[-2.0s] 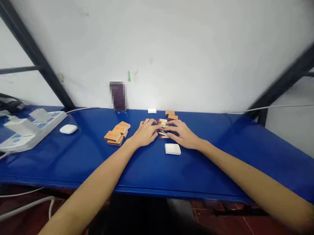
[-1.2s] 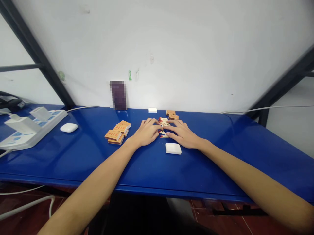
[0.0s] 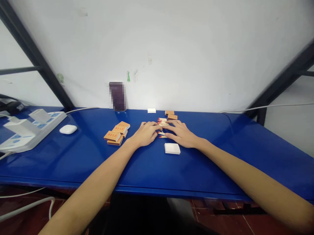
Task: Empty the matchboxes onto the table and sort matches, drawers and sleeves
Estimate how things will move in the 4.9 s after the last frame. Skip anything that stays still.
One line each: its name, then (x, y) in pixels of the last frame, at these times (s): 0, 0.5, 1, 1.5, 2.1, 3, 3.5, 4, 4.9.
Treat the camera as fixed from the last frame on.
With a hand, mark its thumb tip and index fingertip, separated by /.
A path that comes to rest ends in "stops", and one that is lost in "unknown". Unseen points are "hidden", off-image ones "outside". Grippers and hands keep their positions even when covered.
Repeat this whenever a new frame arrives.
left hand: (156, 131)/(162, 131) (158, 132)/(162, 132) (160, 137)/(166, 131) (162, 137)/(165, 134) stops
right hand: (165, 134)/(160, 127) (167, 132)/(163, 129) (171, 135)/(168, 134) (169, 134)/(169, 136) (167, 135)/(165, 134) stops

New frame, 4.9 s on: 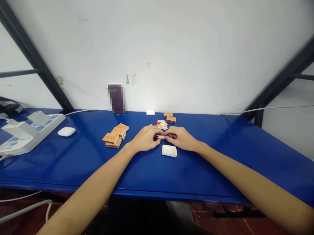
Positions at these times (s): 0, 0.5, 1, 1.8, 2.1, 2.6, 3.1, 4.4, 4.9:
white matchbox drawer: (169, 151) (169, 151) (169, 151) (169, 151) (169, 151) (169, 151) (169, 151) (170, 151) (163, 142)
bunch of red-tipped matches: (161, 137) (161, 136) (161, 136) (163, 136) (163, 136) (164, 136) (165, 135) (168, 131) (168, 129)
left hand: (161, 138)/(163, 137) (160, 137)/(164, 137) (160, 137)/(162, 137) (160, 137)/(161, 137) (160, 139)/(162, 138) (160, 137)/(162, 139) (160, 137)/(164, 138) (172, 157)/(176, 140) (166, 148)/(168, 136)
right hand: (165, 137)/(164, 139) (164, 138)/(161, 136) (163, 137)/(163, 138) (164, 137)/(162, 139) (164, 137)/(162, 138) (164, 137)/(162, 138) (165, 137)/(161, 134) (166, 132)/(167, 133) (167, 131)/(167, 131)

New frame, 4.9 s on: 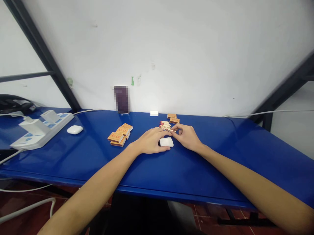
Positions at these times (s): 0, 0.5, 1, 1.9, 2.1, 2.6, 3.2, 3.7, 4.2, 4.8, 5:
white matchbox drawer: (166, 142) (161, 131) (160, 134) (164, 135) (165, 135) (165, 135) (164, 131) (163, 133) (163, 136) (166, 142) (167, 143)
bunch of red-tipped matches: (171, 130) (171, 130) (170, 130) (167, 133) (166, 133) (166, 134) hidden hidden hidden hidden hidden
left hand: (169, 149)/(172, 136) (164, 134)/(164, 121) (163, 137)/(163, 131) (165, 137)/(169, 132) (166, 137)/(170, 132) (167, 137)/(169, 132) (161, 132)/(164, 128) (162, 135)/(166, 131) (163, 138)/(166, 133) (166, 146)/(172, 135) (168, 145)/(171, 135)
right hand: (170, 131)/(171, 132) (170, 131)/(172, 132) (170, 130)/(171, 131) (169, 135)/(166, 135) (169, 135)/(166, 135) (167, 135)/(164, 137) (170, 140)/(168, 140) (169, 143)/(171, 144) (173, 146)/(175, 148) (170, 142)/(172, 143) (170, 142)/(171, 143)

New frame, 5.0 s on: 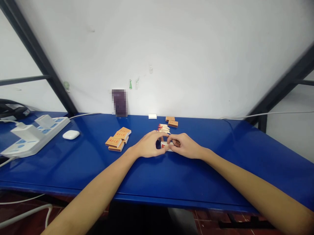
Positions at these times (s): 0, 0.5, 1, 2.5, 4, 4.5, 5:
left hand: (167, 149)/(170, 138) (156, 135)/(159, 131) (157, 136)/(157, 130) (157, 136)/(160, 128) unknown
right hand: (169, 145)/(170, 147) (173, 137)/(169, 135) (171, 137)/(166, 135) (171, 136)/(166, 132) (166, 132)/(166, 134) stops

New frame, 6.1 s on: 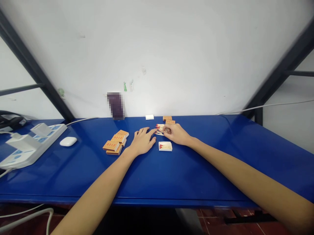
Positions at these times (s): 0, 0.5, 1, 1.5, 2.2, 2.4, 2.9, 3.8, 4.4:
left hand: (155, 137)/(156, 130) (155, 137)/(159, 131) (155, 137)/(158, 132) (155, 137)/(156, 133) (155, 137)/(155, 134) (155, 138)/(155, 135) (151, 137)/(155, 134) (155, 136)/(156, 139) (156, 139)/(157, 141)

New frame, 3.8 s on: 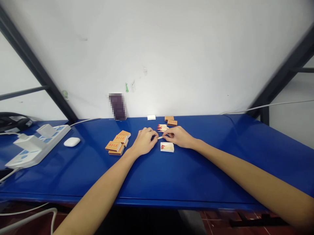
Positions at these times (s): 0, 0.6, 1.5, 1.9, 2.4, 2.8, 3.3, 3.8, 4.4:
few red-tipped matches: (160, 138) (162, 140) (165, 143) stops
left hand: (157, 136)/(158, 139) (158, 140)/(159, 141) (161, 143)/(161, 144) stops
right hand: (164, 137)/(163, 139) (168, 133)/(167, 133) (167, 133)/(168, 135) (167, 134)/(167, 135) (169, 134)/(168, 134) (168, 134)/(169, 135) (167, 131)/(167, 134) (168, 132)/(167, 134) (168, 133)/(167, 135)

